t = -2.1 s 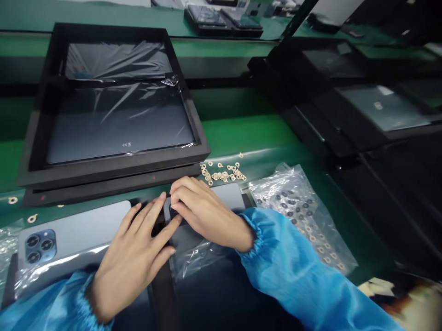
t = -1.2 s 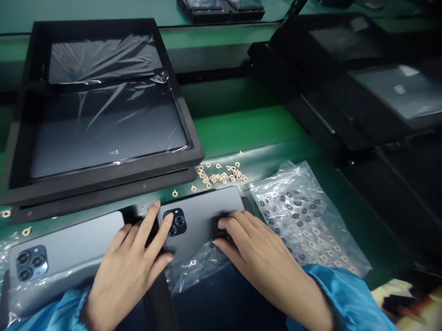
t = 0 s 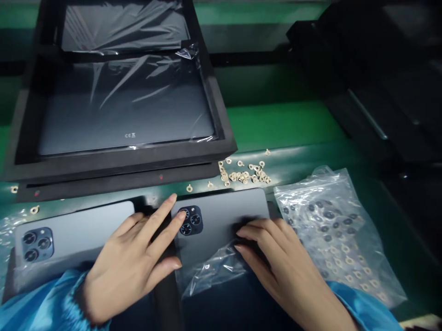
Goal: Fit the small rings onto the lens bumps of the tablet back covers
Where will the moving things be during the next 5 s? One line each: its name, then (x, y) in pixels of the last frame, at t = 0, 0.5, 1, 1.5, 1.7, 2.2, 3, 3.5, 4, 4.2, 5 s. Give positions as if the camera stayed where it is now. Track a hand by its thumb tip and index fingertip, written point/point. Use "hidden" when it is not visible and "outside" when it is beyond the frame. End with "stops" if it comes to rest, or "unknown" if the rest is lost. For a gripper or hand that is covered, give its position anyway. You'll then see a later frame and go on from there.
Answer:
dark gray tablet back cover in plastic sleeve: (227, 274) (226, 272) (227, 270) (239, 311) outside hidden hidden hidden outside outside (262, 325)
left hand: (178, 253)/(183, 215) (182, 258)/(190, 221) (180, 252)/(187, 219) (187, 245)/(183, 209) (199, 305)/(193, 232) unknown
right hand: (242, 242)/(237, 237) (244, 243)/(238, 247) (244, 241)/(238, 247) (260, 256)/(254, 269) (308, 324)/outside unknown

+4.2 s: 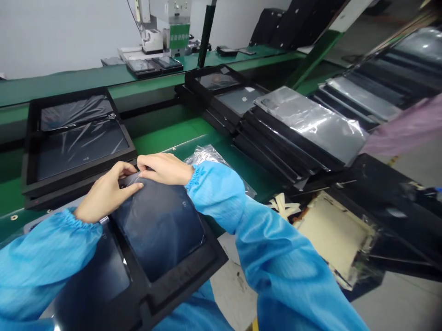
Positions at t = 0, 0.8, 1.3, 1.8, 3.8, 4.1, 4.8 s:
dark gray tablet back cover in plastic sleeve: (159, 223) (164, 218) (159, 233) (163, 245) (140, 218) (149, 232) (142, 227)
left hand: (143, 184)/(136, 174) (144, 183)/(137, 187) (136, 205)/(135, 211) (119, 260)/(126, 247) unknown
right hand: (141, 174)/(143, 174) (181, 165)/(182, 152) (172, 211)/(169, 204) (178, 233)/(178, 222) (164, 232)/(171, 223) (158, 232)/(169, 221) (157, 197)/(163, 178)

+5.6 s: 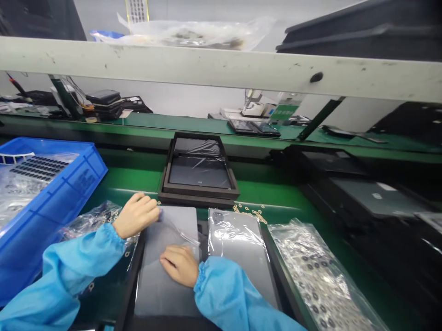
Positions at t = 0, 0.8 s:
left hand: (159, 212)/(153, 219) (157, 203)/(154, 202)
right hand: (163, 259)/(160, 265) (189, 207)/(191, 207)

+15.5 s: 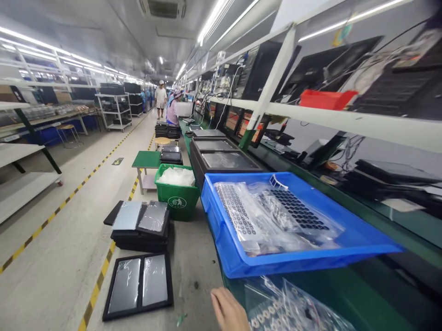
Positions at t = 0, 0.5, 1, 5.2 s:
right hand: (214, 295)/(211, 300) (214, 291)/(211, 295) (207, 295)/(208, 286) unknown

